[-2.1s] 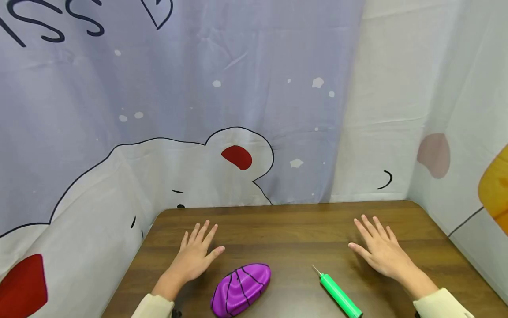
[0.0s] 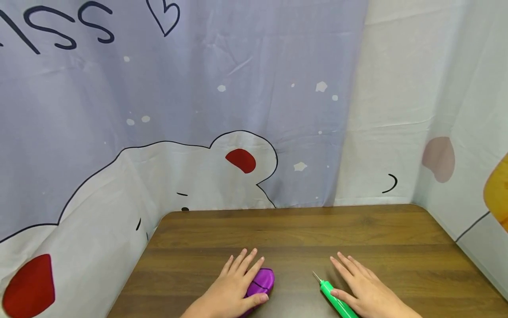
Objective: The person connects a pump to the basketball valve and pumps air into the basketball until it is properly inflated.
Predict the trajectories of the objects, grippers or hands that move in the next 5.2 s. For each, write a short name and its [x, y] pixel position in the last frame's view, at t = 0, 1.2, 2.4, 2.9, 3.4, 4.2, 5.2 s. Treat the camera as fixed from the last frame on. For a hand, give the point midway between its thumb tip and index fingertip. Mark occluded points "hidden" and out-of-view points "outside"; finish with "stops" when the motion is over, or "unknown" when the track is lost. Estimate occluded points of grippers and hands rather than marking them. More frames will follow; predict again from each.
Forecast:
small purple basketball: [254, 288] [260, 289] [254, 278] [254, 267] [251, 263] stops
green hand pump with needle: [339, 302] [339, 301] [338, 281] [329, 263] [321, 257] [313, 263] [314, 263]
left hand: [262, 274] [265, 284] [256, 269] [253, 267] [252, 266] [253, 266] [262, 264]
right hand: [327, 271] [321, 287] [321, 275] [312, 260] [304, 252] [296, 260] [296, 260]

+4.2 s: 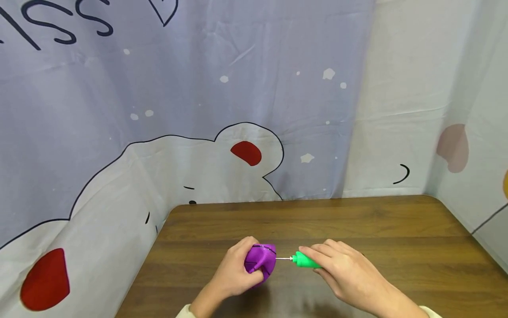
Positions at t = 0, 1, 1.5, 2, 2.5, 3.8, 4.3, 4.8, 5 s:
small purple basketball: [256, 262] [256, 261] [250, 262] [244, 263] [236, 265] [231, 265] [229, 267] [226, 266] [224, 267]
green hand pump with needle: [320, 261] [321, 260] [319, 263] [315, 263] [311, 262] [308, 265] [305, 267] [301, 264] [297, 264]
left hand: [259, 261] [269, 259] [271, 263] [270, 262] [267, 260] [269, 263] [269, 264] [261, 262] [259, 264]
right hand: [302, 256] [302, 256] [302, 260] [303, 258] [298, 257] [289, 262] [286, 265] [288, 262] [293, 262]

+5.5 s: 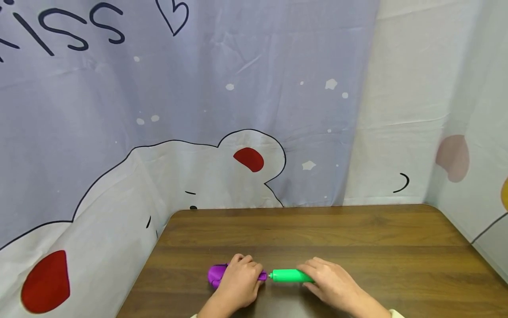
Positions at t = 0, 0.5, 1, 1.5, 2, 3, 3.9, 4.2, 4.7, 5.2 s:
left hand: [258, 275] [263, 277] [289, 278] [297, 276] [296, 271] [290, 270] [288, 268] [289, 267] [291, 269] [286, 267]
right hand: [297, 274] [296, 277] [300, 277] [310, 270] [315, 270] [343, 262] [345, 256] [339, 258] [316, 266] [347, 256]

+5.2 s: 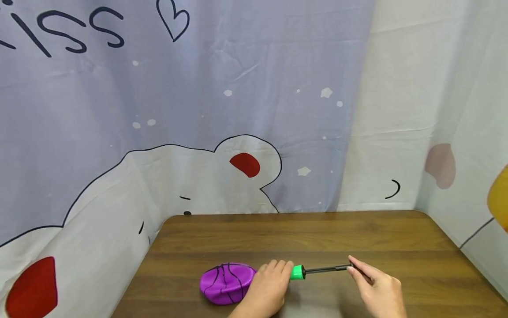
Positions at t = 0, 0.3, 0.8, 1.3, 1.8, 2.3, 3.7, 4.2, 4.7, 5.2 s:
right hand: [342, 259] [324, 266] [318, 268] [336, 263] [310, 268] [343, 259] [333, 261] [312, 270] [346, 262] [312, 271]

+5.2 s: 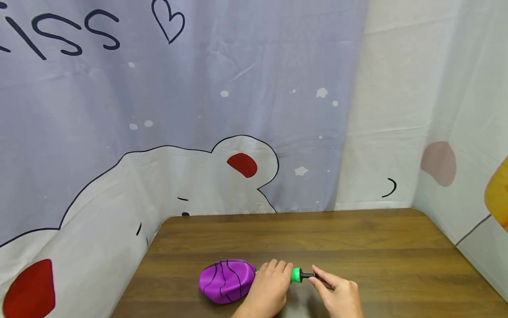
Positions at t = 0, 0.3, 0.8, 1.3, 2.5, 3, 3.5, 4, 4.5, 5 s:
right hand: [309, 270] [314, 268] [340, 262] [306, 268] [311, 264] [338, 257] [305, 265] [340, 257] [307, 265] [329, 260]

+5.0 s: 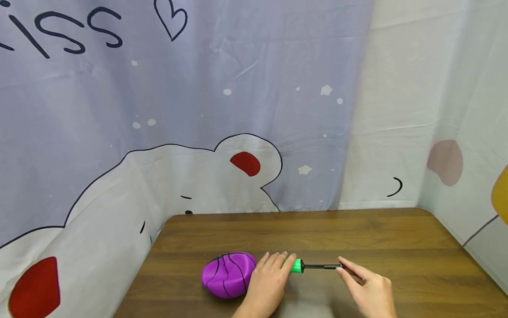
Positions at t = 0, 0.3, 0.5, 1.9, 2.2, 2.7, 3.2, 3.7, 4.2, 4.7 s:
right hand: [333, 261] [339, 258] [322, 261] [312, 264] [340, 260] [324, 261] [321, 264] [343, 259] [306, 265] [339, 259]

